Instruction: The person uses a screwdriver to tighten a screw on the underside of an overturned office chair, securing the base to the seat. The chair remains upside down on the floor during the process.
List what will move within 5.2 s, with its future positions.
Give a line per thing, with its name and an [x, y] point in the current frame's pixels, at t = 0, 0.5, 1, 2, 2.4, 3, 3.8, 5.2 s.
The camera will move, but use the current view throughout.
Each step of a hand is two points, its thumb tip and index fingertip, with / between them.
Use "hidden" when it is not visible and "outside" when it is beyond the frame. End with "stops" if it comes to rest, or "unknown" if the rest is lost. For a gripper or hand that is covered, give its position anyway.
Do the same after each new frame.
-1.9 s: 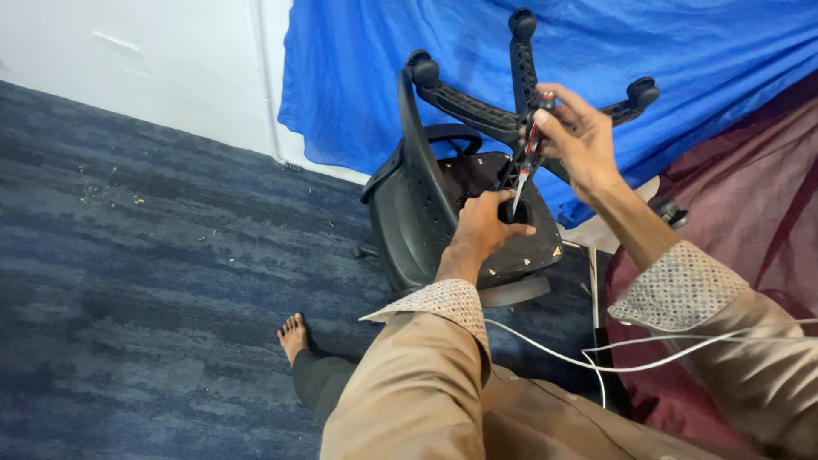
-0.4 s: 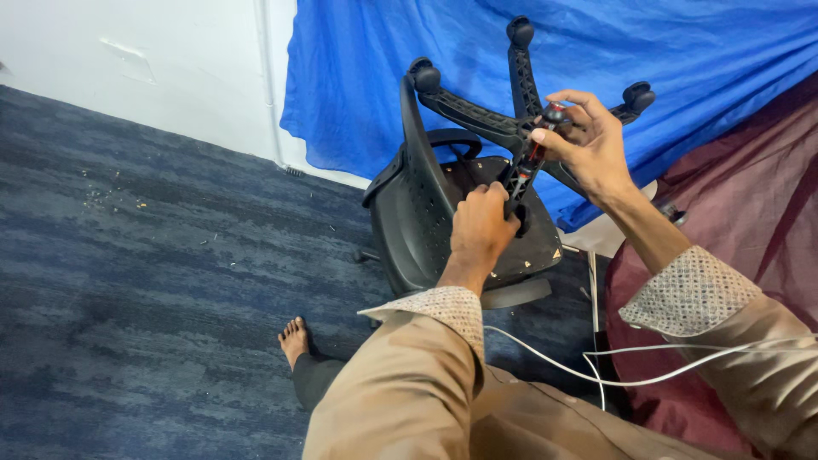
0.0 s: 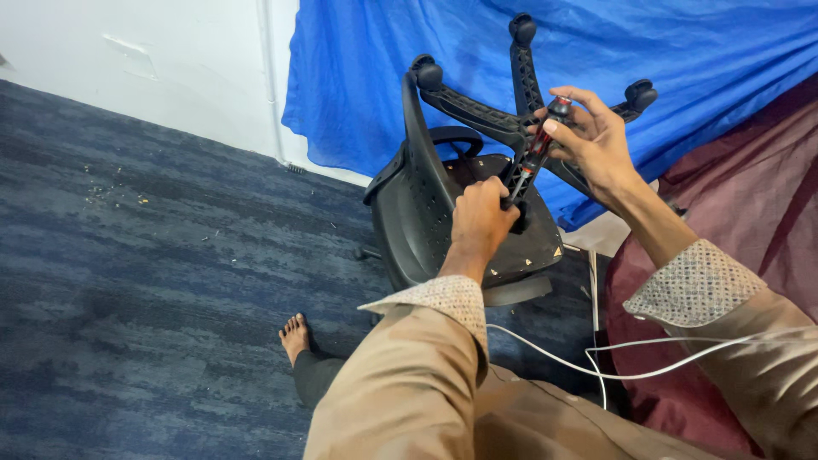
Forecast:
red and black screwdriver: [539, 146] [538, 146] [537, 151] [549, 149] [547, 151] [552, 152] [555, 157] [548, 158]
left hand: [513, 209]/[503, 194] [519, 209]/[505, 193] [518, 219]/[504, 198] [523, 218]/[516, 195] [525, 219]/[516, 195] [526, 221]/[520, 198] [531, 223]/[525, 199] [539, 207]/[527, 200]
right hand: [547, 125]/[552, 93] [553, 130]/[548, 94] [550, 132]/[545, 103] [547, 126]/[566, 110] [565, 133]/[556, 109] [562, 142]/[555, 109] [551, 138]/[573, 121] [566, 138]/[559, 119]

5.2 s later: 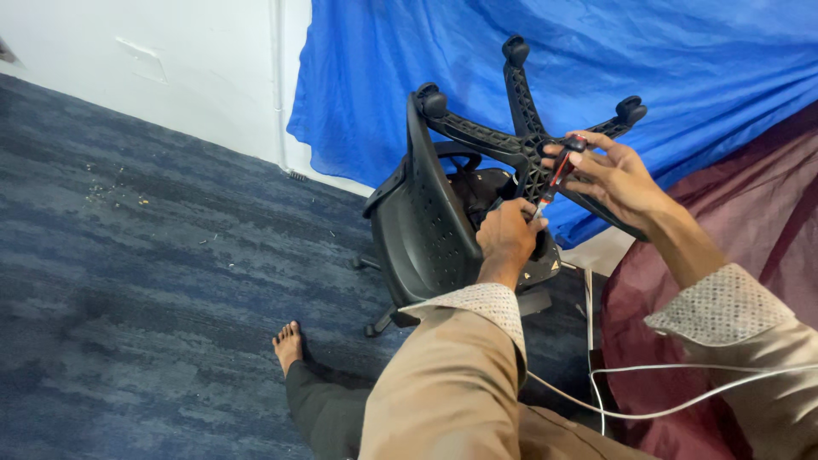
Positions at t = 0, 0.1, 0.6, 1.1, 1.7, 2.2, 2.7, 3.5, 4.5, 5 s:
left hand: [545, 222]/[533, 215] [544, 220]/[533, 214] [539, 228]/[537, 211] [538, 229]/[535, 212] [539, 229]/[539, 202] [539, 231]/[538, 209] [541, 230]/[538, 212] [539, 228]/[537, 205] [541, 227]/[528, 194] [541, 226]/[537, 205]

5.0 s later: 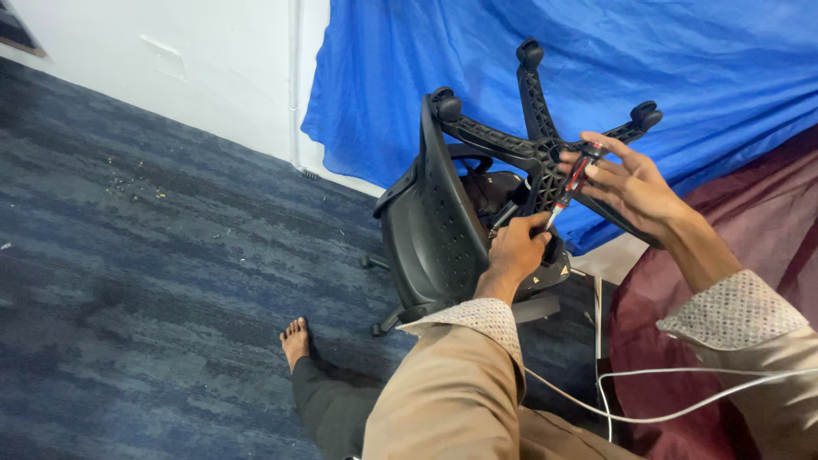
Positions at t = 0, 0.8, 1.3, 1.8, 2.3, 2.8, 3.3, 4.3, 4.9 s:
left hand: [548, 234]/[546, 213] [551, 232]/[549, 213] [557, 223]/[550, 215] [564, 221]/[550, 211] [582, 189]/[562, 184] [593, 194]/[571, 185] [578, 180]/[568, 193] [579, 192]/[564, 188] [594, 198]/[576, 190]
right hand: [591, 170]/[584, 139] [571, 167]/[586, 144] [576, 162]/[583, 140] [583, 163]/[574, 130] [595, 153]/[581, 134] [578, 157]/[598, 150] [577, 174]/[567, 134] [559, 162]/[563, 135] [574, 162]/[595, 141]

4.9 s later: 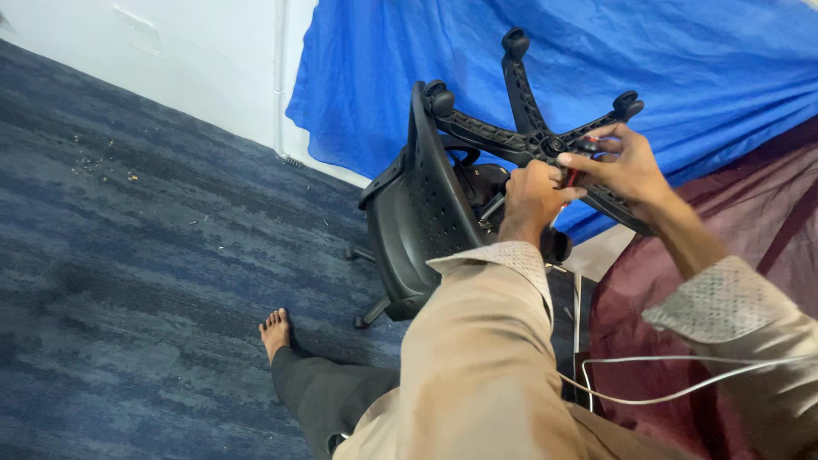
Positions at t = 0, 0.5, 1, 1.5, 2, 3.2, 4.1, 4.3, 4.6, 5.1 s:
red and black screwdriver: [571, 174] [575, 172] [567, 176] [561, 177] [578, 174] [601, 183] [591, 186] [591, 188] [583, 183] [585, 185]
left hand: [584, 193]/[566, 186] [585, 195]/[563, 187] [578, 201]/[551, 188] [574, 201]/[560, 193] [584, 200]/[568, 186] [602, 208]/[587, 194] [595, 219]/[574, 201] [593, 213]/[575, 198] [590, 213]/[574, 191] [594, 211]/[585, 201]
right hand: [566, 156]/[586, 137] [570, 160]/[601, 142] [577, 170]/[572, 142] [570, 169]/[555, 136] [587, 160]/[575, 137] [603, 159]/[599, 144] [595, 174]/[600, 149] [587, 172]/[615, 155] [599, 179]/[595, 143] [604, 171]/[592, 143]

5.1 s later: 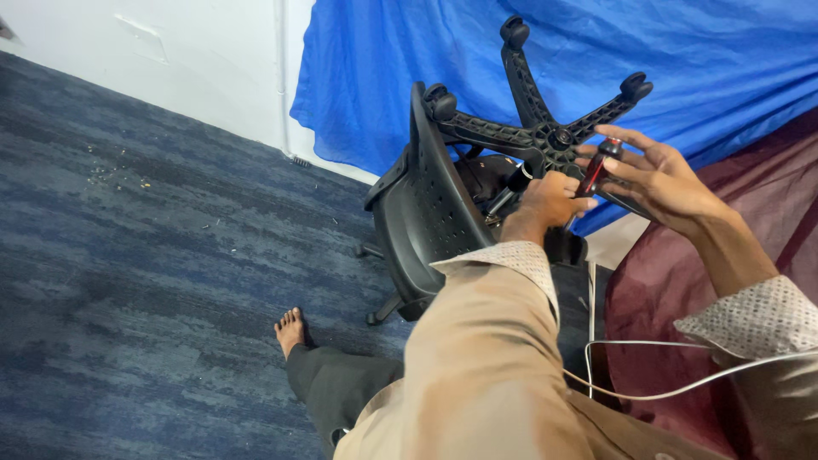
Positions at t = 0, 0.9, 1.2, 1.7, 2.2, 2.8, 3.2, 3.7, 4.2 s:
red and black screwdriver: [592, 176] [604, 180] [610, 184] [603, 181] [598, 177] [585, 173] [597, 174] [602, 178] [611, 188]
left hand: [602, 202]/[593, 192] [601, 212]/[579, 192] [599, 211]/[588, 193] [599, 211]/[582, 195] [592, 213]/[574, 201] [589, 204]/[567, 189] [598, 207]/[576, 188] [603, 204]/[582, 186] [603, 214]/[587, 199]
right hand: [610, 162]/[598, 133] [595, 169]/[631, 157] [621, 175]/[610, 147] [614, 163]/[603, 148] [590, 174]/[618, 158] [589, 172]/[597, 147] [594, 162]/[604, 141] [604, 163]/[599, 148] [621, 176]/[608, 151]

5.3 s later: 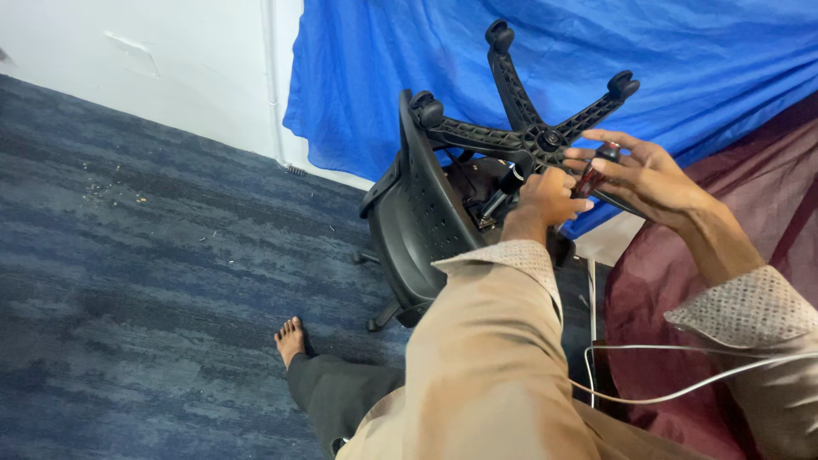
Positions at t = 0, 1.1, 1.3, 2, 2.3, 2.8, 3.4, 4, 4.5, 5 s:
red and black screwdriver: [592, 176] [584, 168] [582, 170] [581, 168] [600, 167] [591, 167] [594, 165] [604, 174] [599, 188] [651, 171]
black office chair with five-legged wheeled base: [523, 170] [521, 165] [520, 164] [519, 168] [519, 170] [521, 169] [512, 166] [524, 170] [506, 169] [513, 175]
left hand: [592, 206]/[574, 185] [592, 196]/[576, 197] [600, 191]/[595, 197] [589, 189]/[573, 187] [605, 183]/[582, 190] [606, 187]/[580, 194] [607, 181]/[581, 181] [610, 194]/[592, 179] [540, 232]/[535, 217] [512, 223]/[513, 207]
right hand: [598, 162]/[585, 136] [594, 144]/[580, 139] [596, 152]/[583, 138] [578, 163]/[572, 143] [575, 164]/[576, 151] [580, 162]/[588, 151] [590, 159]/[574, 146] [601, 162]/[601, 149] [619, 160]/[623, 145] [683, 142]/[696, 125]

